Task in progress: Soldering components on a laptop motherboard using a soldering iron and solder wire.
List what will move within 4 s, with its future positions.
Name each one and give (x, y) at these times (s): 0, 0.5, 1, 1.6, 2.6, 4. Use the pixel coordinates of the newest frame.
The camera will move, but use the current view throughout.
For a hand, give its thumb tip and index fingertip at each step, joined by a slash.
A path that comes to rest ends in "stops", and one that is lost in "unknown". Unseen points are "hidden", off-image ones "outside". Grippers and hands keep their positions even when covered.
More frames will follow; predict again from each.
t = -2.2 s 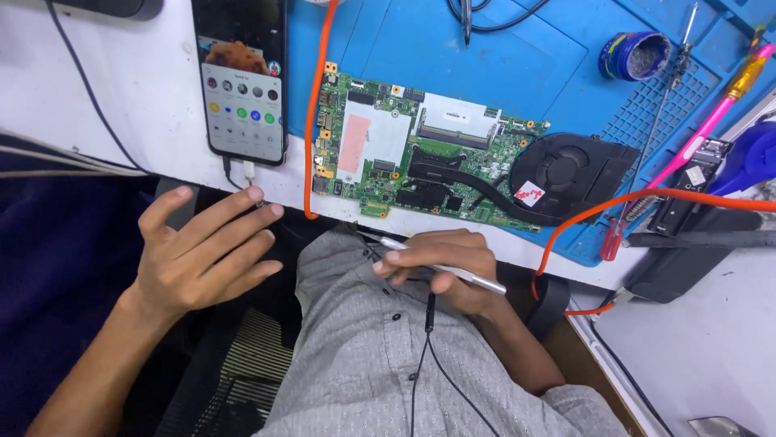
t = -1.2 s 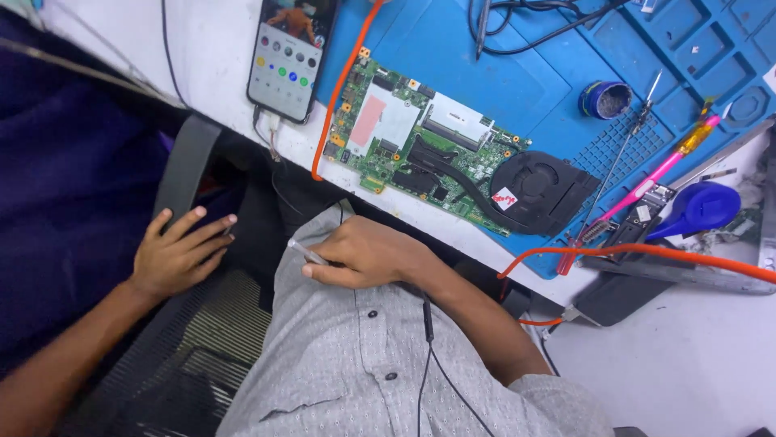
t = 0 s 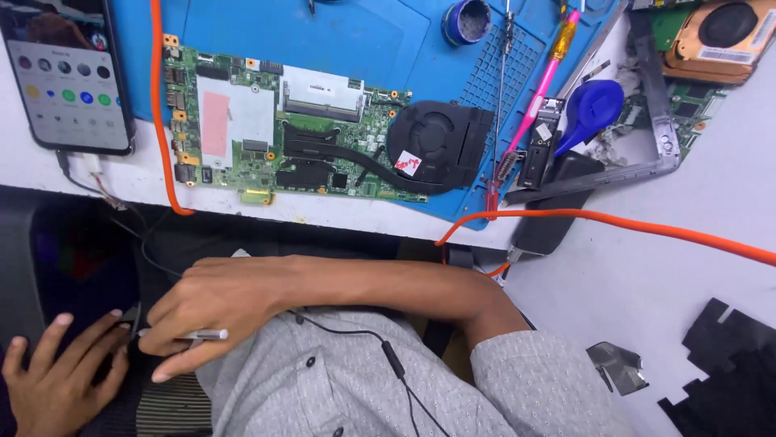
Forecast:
silver craft knife: (184, 335) (223, 317) (218, 305) (236, 299) (244, 310) (260, 272)
right hand: (163, 377)/(189, 342) (203, 345)/(202, 320) (203, 300)/(163, 304) (214, 303)/(199, 317) (233, 322)/(217, 341) (226, 291)/(260, 287)

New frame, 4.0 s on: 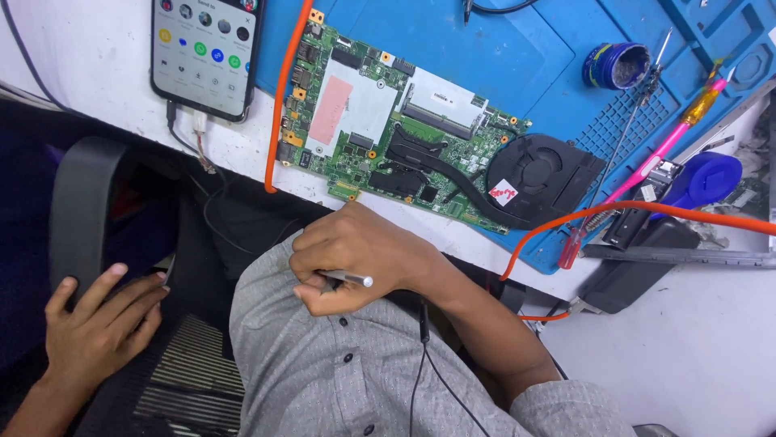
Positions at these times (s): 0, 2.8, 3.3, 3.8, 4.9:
silver craft knife: (333, 274) (326, 277) (326, 277) (331, 273) (430, 166)
right hand: (298, 287)/(331, 290) (276, 291)/(303, 289) (277, 292)/(306, 288) (278, 294)/(307, 288) (427, 181)/(376, 159)

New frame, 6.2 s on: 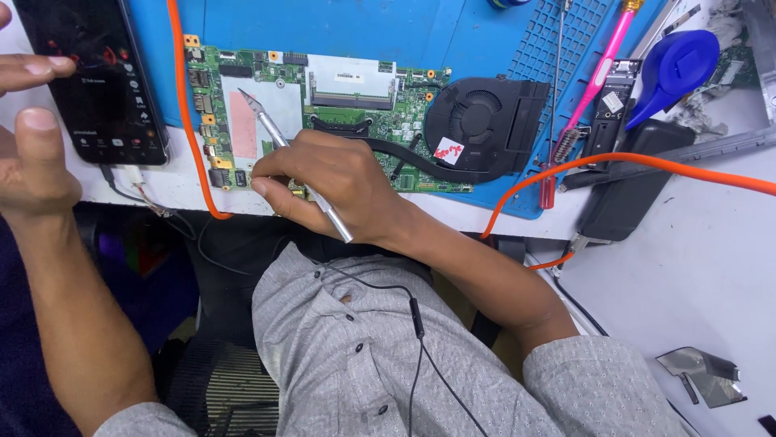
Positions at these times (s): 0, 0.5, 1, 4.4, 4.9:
silver craft knife: (295, 164) (295, 166) (300, 167) (320, 168) (323, 170)
left hand: (40, 111)/(52, 68) (29, 111)/(46, 73) outside/(26, 72) unknown
right hand: (259, 183)/(258, 179) (258, 185)/(258, 182) (264, 188)/(262, 184) (296, 178)/(280, 174) (301, 182)/(286, 176)

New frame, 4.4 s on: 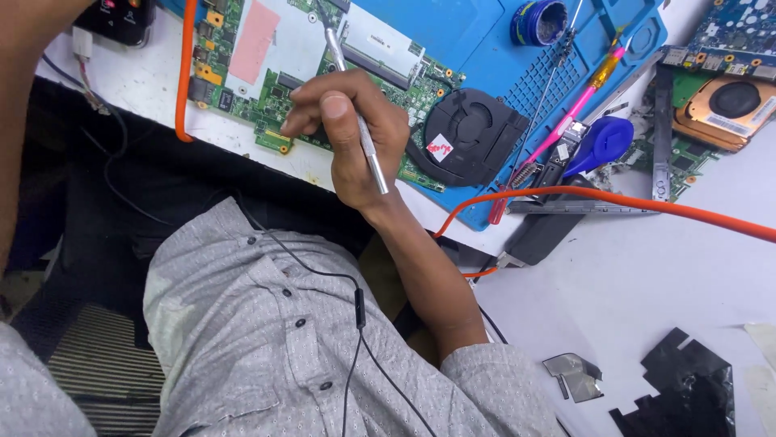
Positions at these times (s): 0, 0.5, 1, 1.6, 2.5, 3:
silver craft knife: (353, 102) (355, 106) (373, 103) (383, 91) (403, 98) (410, 122)
white spool of solder wire: hidden hidden (244, 29) (280, 127) (291, 128) (319, 162)
right hand: (332, 100)/(299, 95) (337, 106)/(303, 100) (348, 111)/(324, 88) (371, 95)/(342, 95) (404, 121)/(371, 143) (413, 143)/(385, 168)

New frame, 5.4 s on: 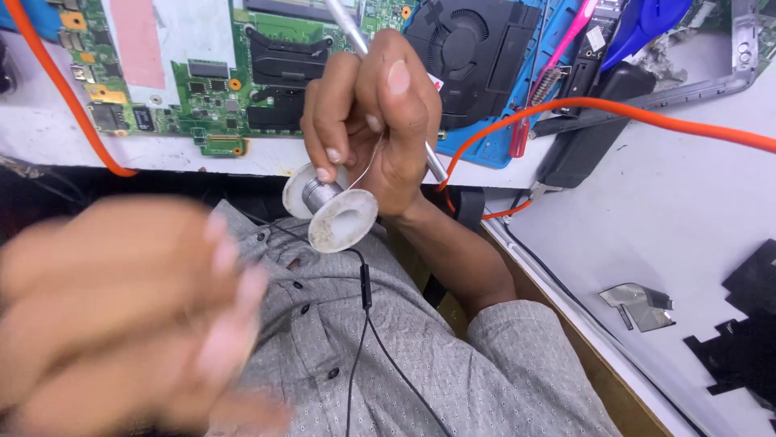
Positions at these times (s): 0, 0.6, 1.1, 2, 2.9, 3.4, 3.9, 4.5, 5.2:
silver craft knife: (378, 70) (384, 100) (392, 104) (385, 84) (417, 140) (416, 134) (420, 117) (411, 119) (411, 102)
white spool of solder wire: (329, 206) (276, 195) (286, 188) (271, 175) (278, 164) stops
right hand: (387, 72)/(367, 124) (350, 125)/(324, 131) (345, 158)/(327, 151) (424, 113)/(358, 13) (372, 151)/(342, 149) (364, 147)/(338, 143) (374, 137)/(346, 135) (357, 138)/(333, 136) (355, 131)/(331, 130)

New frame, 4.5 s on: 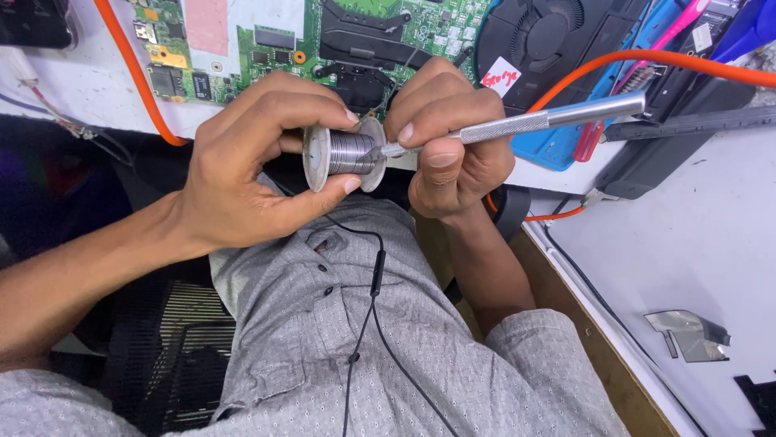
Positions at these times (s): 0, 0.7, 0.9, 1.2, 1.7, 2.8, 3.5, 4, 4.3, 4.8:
silver craft knife: (503, 127) (507, 110) (507, 111) (505, 110) (507, 107) stops

